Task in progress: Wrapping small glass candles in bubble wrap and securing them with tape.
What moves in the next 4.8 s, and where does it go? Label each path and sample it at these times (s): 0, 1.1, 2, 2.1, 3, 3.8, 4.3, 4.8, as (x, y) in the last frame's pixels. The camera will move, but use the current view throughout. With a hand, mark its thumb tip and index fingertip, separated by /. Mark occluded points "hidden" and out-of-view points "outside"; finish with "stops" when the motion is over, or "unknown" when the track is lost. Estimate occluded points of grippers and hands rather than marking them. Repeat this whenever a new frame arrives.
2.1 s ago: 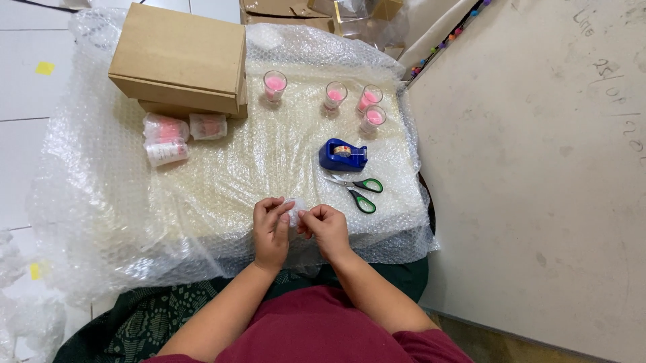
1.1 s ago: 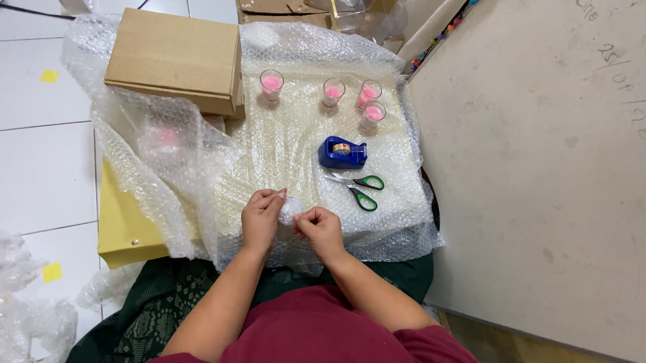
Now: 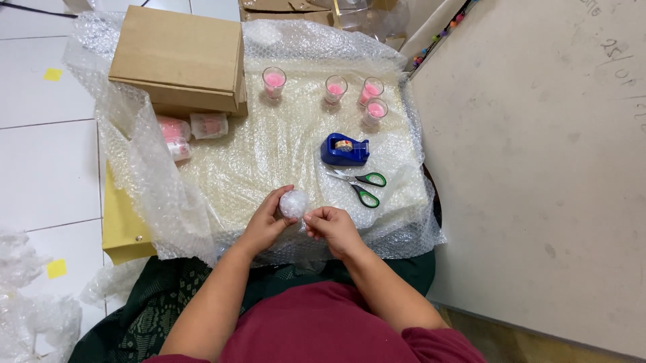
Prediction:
bubble-wrapped pink glass candle: (294, 205) (288, 200) (285, 192) (284, 191) (325, 184) (325, 190) stops
left hand: (301, 222)/(296, 189) (305, 219)/(285, 181) (292, 211)/(279, 178) (290, 208)/(279, 177) (316, 197)/(305, 165) (338, 165)/(339, 127) (354, 164)/(355, 130) (376, 149)/(377, 145)
right hand: (306, 218)/(308, 221) (293, 215)/(297, 218) (287, 197)/(296, 190) (286, 199)/(296, 190) (360, 140)/(360, 141) (385, 143)/(386, 149) (407, 151)/(407, 155) (404, 153)/(405, 157)

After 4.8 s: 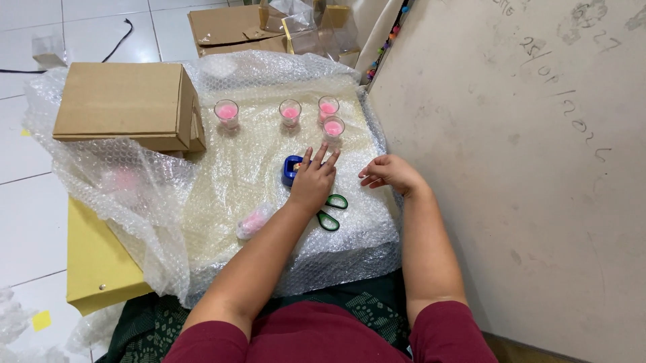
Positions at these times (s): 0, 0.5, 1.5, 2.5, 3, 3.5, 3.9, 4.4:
bubble-wrapped pink glass candle: (254, 222) (254, 222) (254, 222) (254, 222) (254, 222) (254, 250) stops
left hand: (333, 171)/(334, 168) (336, 182)/(329, 176) (269, 269)/(259, 226) (254, 225)/(252, 230) (266, 232)/(254, 215) (278, 254)/(273, 217) (277, 252)/(273, 225) (275, 252)/(271, 229)
right hand: (364, 172)/(366, 175) (368, 165)/(367, 172) (293, 219)/(291, 226) (288, 236)/(296, 238) (290, 237)/(297, 239) (285, 234)/(292, 237) (295, 247)/(300, 247) (288, 251)/(293, 251)

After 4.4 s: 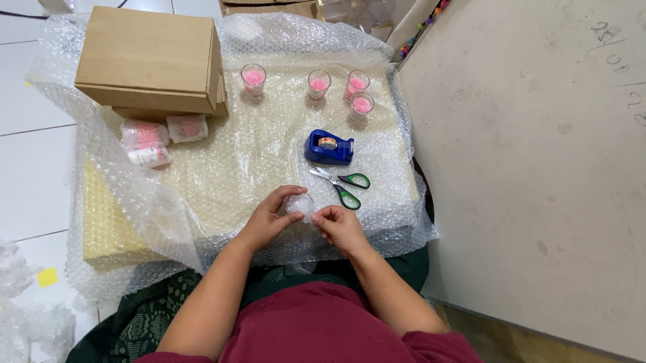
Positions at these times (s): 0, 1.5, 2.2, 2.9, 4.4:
bubble-wrapped pink glass candle: (298, 207) (265, 191) (255, 183) (257, 186) (262, 187)
left hand: (305, 216)/(303, 193) (247, 176)/(257, 165) (259, 188)/(246, 163) (248, 186)/(253, 175) (277, 205)/(262, 166)
right hand: (313, 218)/(317, 220) (293, 208)/(302, 195) (282, 177)/(276, 172) (277, 184)/(273, 176) (269, 197)/(285, 175)

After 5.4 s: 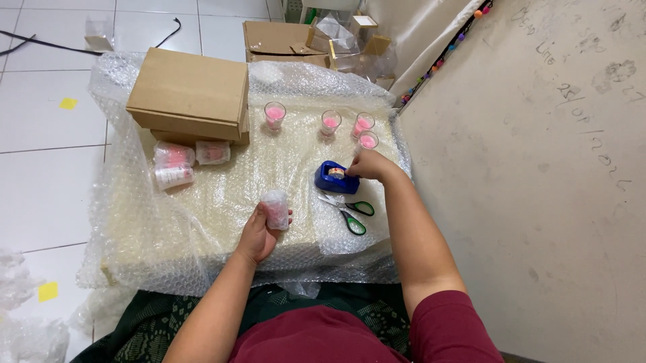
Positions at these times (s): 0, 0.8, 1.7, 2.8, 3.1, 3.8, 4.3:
bubble-wrapped pink glass candle: (276, 210) (276, 209) (284, 210) (286, 212) (286, 211) (291, 213) (294, 213)
left hand: (258, 204)/(274, 200) (259, 202)/(272, 200) (300, 229)/(279, 201) (303, 232)/(282, 201) (298, 230)/(280, 198) (304, 233)/(289, 201) (303, 234)/(287, 197)
right hand: (348, 173)/(353, 175) (364, 174)/(369, 175) (315, 204)/(318, 208) (293, 210)/(301, 232) (290, 213)/(297, 237) (287, 228)/(288, 195) (287, 223)/(292, 204)

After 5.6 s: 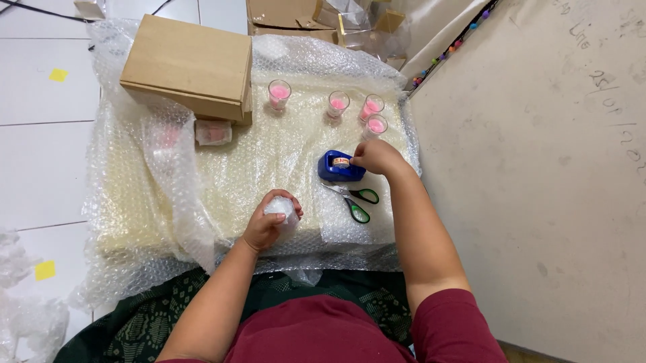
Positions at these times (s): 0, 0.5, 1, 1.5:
left hand: (283, 215)/(287, 195) (273, 211)/(287, 194) (271, 209)/(287, 189) (308, 228)/(288, 199)
right hand: (355, 161)/(360, 162) (368, 157)/(367, 158) (371, 165)/(368, 161) (329, 197)/(328, 196)

